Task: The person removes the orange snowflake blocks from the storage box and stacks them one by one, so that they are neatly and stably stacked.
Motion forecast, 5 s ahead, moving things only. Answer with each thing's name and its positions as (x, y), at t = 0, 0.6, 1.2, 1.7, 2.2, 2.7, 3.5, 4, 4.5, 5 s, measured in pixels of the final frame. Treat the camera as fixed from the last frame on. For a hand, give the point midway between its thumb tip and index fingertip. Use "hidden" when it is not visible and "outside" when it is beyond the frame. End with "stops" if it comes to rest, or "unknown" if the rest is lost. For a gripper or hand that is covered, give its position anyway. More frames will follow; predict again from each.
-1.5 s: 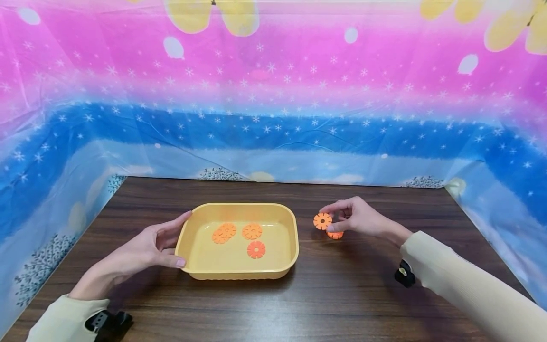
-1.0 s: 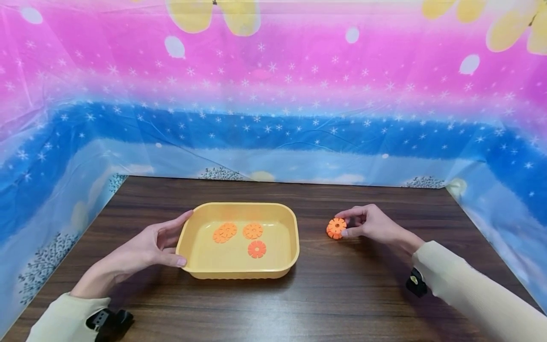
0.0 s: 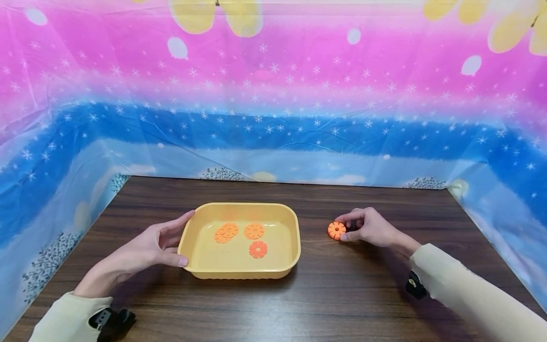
right hand: (330, 226) (330, 227) (330, 227) (330, 222) (313, 213) (284, 202) (243, 204) (224, 214) (214, 221) (213, 227)

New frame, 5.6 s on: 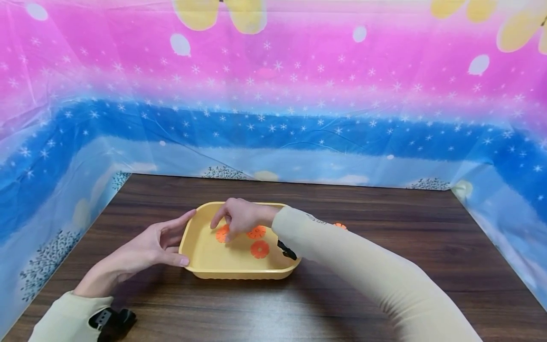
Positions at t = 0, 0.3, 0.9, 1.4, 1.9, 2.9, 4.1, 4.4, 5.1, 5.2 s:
orange snowflake block: (227, 231) (227, 231) (222, 234) (221, 237) (218, 240) (216, 242) (208, 236) (208, 235) (237, 224) (243, 222)
orange snowflake block: (222, 237) (222, 237) (219, 240) (217, 243) (213, 246) stops
right hand: (217, 232) (218, 233) (215, 237) (217, 238) (214, 240) (216, 239) (210, 233) (210, 231) (235, 220) (241, 218)

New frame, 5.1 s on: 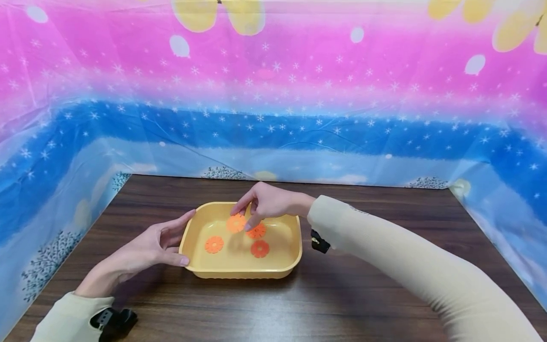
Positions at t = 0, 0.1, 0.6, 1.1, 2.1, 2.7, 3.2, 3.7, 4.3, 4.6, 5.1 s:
orange snowflake block: (237, 223) (243, 221) (268, 214) (290, 210) (332, 216) (340, 226) stops
right hand: (235, 220) (241, 218) (265, 212) (286, 210) (325, 215) (333, 223) (333, 226) (333, 226) (333, 227) (333, 227) (334, 223)

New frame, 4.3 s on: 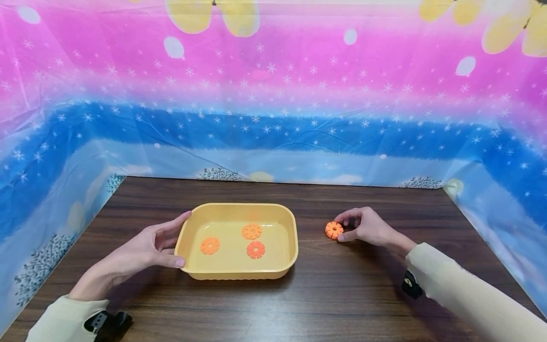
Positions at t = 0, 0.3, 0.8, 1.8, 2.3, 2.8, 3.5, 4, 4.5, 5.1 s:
red-orange snowflake block: (256, 250) (256, 250) (256, 250) (256, 250) (256, 250) (256, 250) (254, 249) (243, 250) stops
right hand: (329, 227) (329, 227) (330, 223) (282, 216) (258, 228) (248, 241) (250, 246) (240, 246) stops

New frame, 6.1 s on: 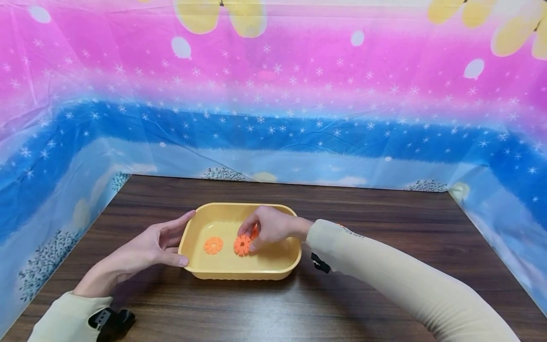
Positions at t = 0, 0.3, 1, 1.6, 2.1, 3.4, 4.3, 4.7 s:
red-orange snowflake block: (243, 246) (242, 241) (250, 231) (265, 224) (286, 217) (337, 227) stops
right hand: (242, 240) (241, 237) (248, 226) (263, 220) (283, 215) (332, 224) stops

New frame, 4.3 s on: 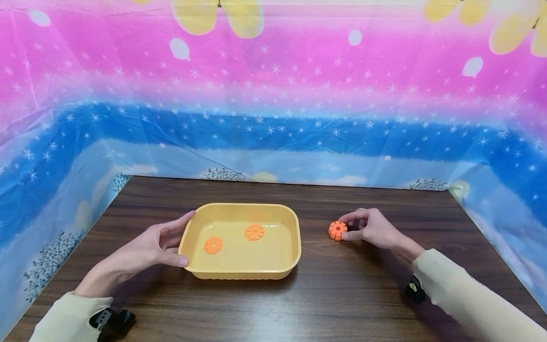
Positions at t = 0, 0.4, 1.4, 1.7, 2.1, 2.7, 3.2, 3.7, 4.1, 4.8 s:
right hand: (333, 226) (333, 227) (333, 228) (333, 227) (331, 222) (306, 222) (283, 221) (259, 222) (251, 228) (249, 231)

